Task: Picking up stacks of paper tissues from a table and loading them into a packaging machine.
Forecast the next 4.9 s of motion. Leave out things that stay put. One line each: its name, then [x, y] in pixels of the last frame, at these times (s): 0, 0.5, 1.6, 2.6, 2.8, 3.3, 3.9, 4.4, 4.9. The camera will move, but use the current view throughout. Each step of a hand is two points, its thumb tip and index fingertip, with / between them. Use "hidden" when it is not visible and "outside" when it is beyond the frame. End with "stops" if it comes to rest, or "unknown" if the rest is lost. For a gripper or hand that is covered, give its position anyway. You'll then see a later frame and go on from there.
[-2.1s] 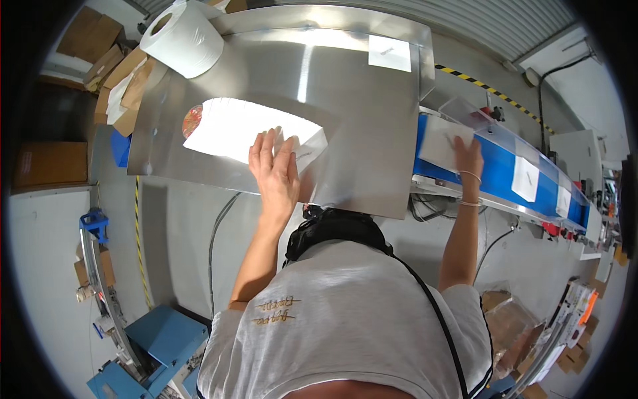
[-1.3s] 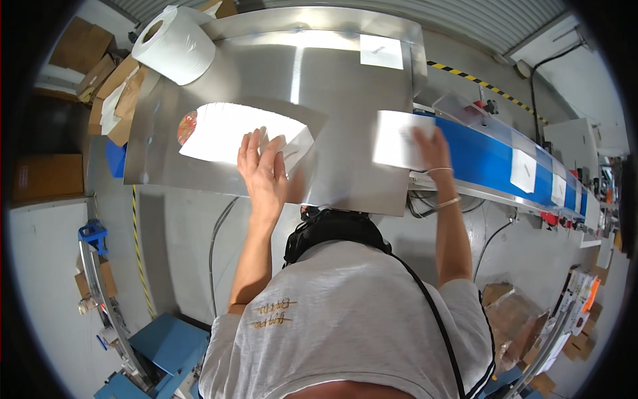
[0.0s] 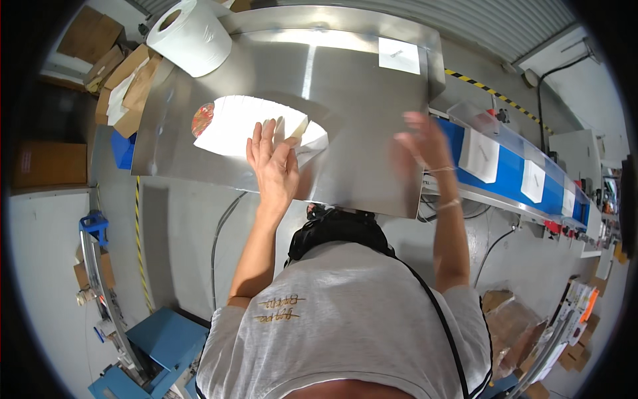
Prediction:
white tissue stack: [313, 140] [381, 147] [569, 203] [569, 203] [569, 203] hidden hidden hidden hidden
white tissue stack: hidden hidden [404, 137] [509, 149] [509, 149] [509, 149] [509, 149] hidden hidden
white tissue stack: hidden hidden hidden [406, 132] [447, 136] [555, 186] stops
white tissue stack: hidden hidden hidden hidden hidden [221, 98] [459, 147] [481, 146] [481, 146]
white tissue stack: hidden hidden hidden hidden hidden hidden hidden [266, 127] [459, 150]
left hand: [289, 152]/[295, 142] [281, 151]/[278, 129] [268, 141]/[271, 123] [260, 137]/[262, 122] [262, 139]/[267, 124] [267, 135]/[261, 115] [255, 136]/[259, 123] [256, 135]/[252, 116] [246, 134]/[250, 118]
right hand: [398, 139]/[408, 115] [395, 135]/[396, 133] [427, 126]/[426, 128] [424, 138]/[423, 127] [458, 135]/[476, 132] [301, 131]/[300, 110] [440, 134]/[456, 124] [297, 129]/[298, 116] [464, 138]/[484, 135]

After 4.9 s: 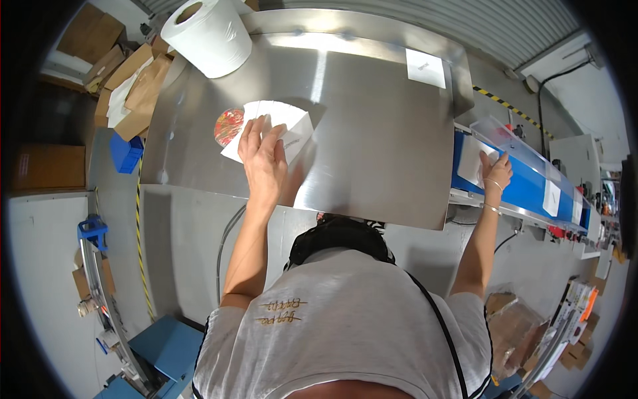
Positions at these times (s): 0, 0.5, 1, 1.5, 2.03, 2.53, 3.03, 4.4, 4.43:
white tissue stack: [476, 162] [586, 218] [586, 218] [586, 218] [586, 218] [586, 218] [586, 218] hidden hidden
white tissue stack: hidden [317, 135] [449, 153] [571, 207] [571, 207] [571, 207] [571, 207] hidden hidden
white tissue stack: hidden hidden hidden [292, 133] [376, 154] [497, 167] [581, 217] stops
white tissue stack: hidden hidden hidden hidden [278, 133] [413, 177] [417, 177] [554, 200] [554, 200]
white tissue stack: hidden hidden hidden hidden [260, 119] [404, 170] [408, 167] [457, 201] [462, 199]
left hand: [276, 144]/[282, 127] [284, 143]/[285, 126] [263, 140]/[266, 123] [268, 144]/[275, 129] [258, 139]/[249, 124] [389, 181]/[390, 162] [386, 187]/[398, 173] [415, 187]/[420, 172] [416, 187]/[420, 171]
right hand: [481, 150]/[500, 148] [310, 137]/[307, 116] [458, 150]/[465, 145] [318, 139]/[312, 115] [380, 139]/[379, 134] [501, 160]/[507, 158] [432, 182]/[437, 161] [437, 186]/[437, 177] [444, 181]/[443, 175]

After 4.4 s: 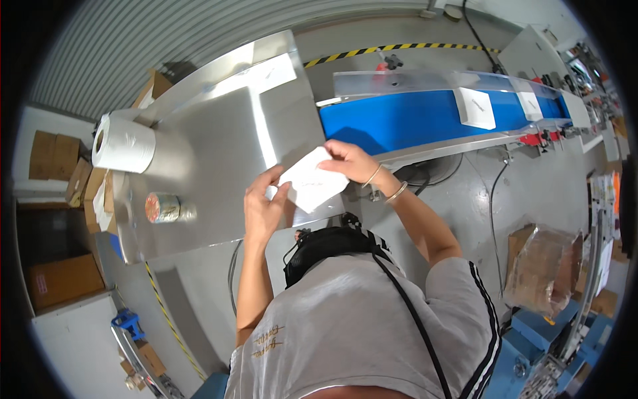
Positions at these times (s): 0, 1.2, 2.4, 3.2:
white tissue stack: [313, 180] [510, 115] hidden hidden
left hand: [285, 188]/[281, 172] [314, 178]/[319, 175] [409, 363]/[423, 358] [425, 346]/[443, 338]
right hand: [322, 165]/[324, 159] [341, 271]/[343, 272] [305, 360]/[305, 360] [259, 367]/[265, 368]

